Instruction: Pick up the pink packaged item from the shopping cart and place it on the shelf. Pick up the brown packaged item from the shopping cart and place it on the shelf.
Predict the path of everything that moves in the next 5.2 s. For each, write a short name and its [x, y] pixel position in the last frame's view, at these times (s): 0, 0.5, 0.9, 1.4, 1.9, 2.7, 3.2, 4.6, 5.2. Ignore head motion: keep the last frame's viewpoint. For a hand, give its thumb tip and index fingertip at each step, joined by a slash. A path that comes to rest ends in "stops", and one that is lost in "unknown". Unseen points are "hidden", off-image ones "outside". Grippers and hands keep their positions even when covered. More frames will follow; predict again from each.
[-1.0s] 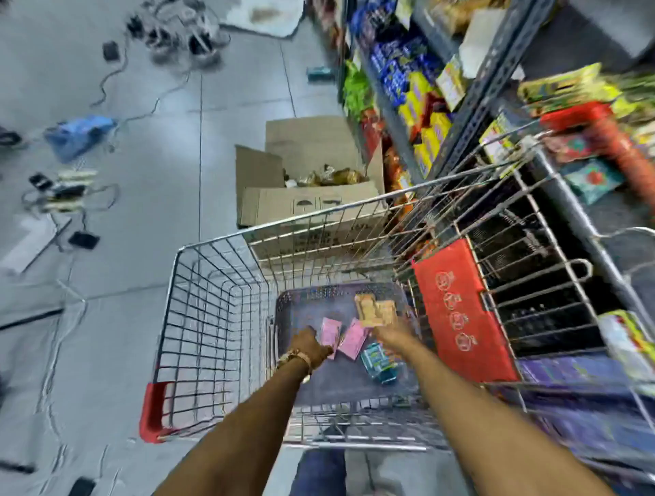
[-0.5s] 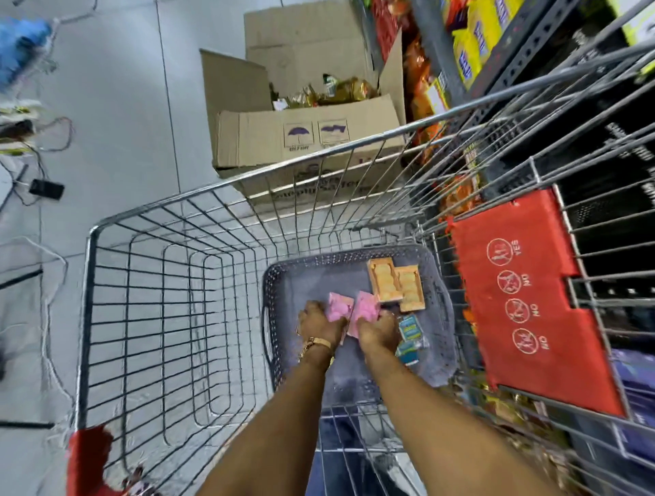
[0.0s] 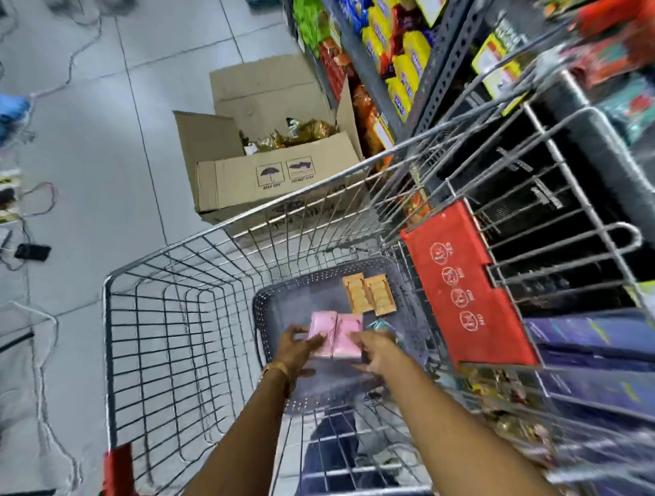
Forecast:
pink packaged box: [322, 332] [568, 356] hidden outside outside hidden hidden hidden hidden
pink packaged box: [348, 335] outside hidden outside outside hidden hidden hidden hidden
brown packaged box: [357, 294] [357, 294] [357, 294] [357, 294] [357, 294] [357, 294] [355, 292] hidden outside
brown packaged box: [381, 295] [381, 295] [381, 295] [381, 295] [381, 295] [381, 295] [377, 291] hidden outside
left hand: [326, 338]/[315, 333] [561, 398]/[560, 345] unknown
right hand: [344, 339]/[348, 334] outside unknown

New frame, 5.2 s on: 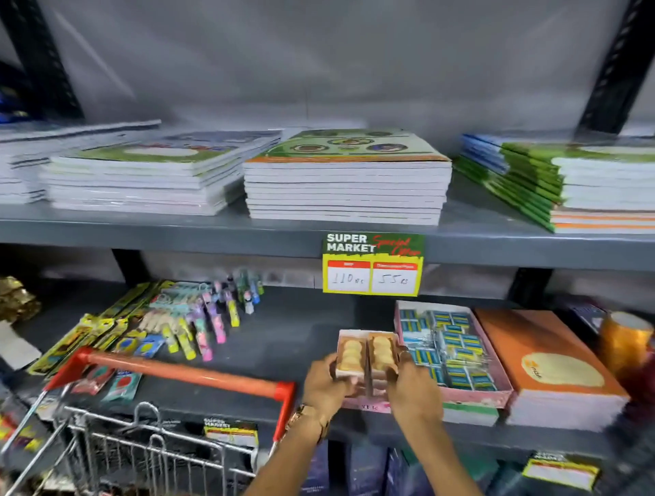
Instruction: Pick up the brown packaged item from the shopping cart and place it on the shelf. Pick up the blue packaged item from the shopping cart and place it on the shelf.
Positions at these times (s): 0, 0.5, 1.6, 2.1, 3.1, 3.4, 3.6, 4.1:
blue striped packet: outside outside outside outside outside outside [189, 446] [393, 378]
blue striped packet: outside outside outside outside outside outside [221, 441] [447, 388]
left hand: [356, 382]/[354, 365] [346, 377]/[345, 347] outside outside outside outside [178, 464]/[164, 450] [392, 386]/[386, 354]
right hand: [395, 375]/[396, 368] [397, 389]/[395, 387] outside outside outside outside/[183, 492] [239, 454]/[233, 424] [475, 403]/[462, 382]

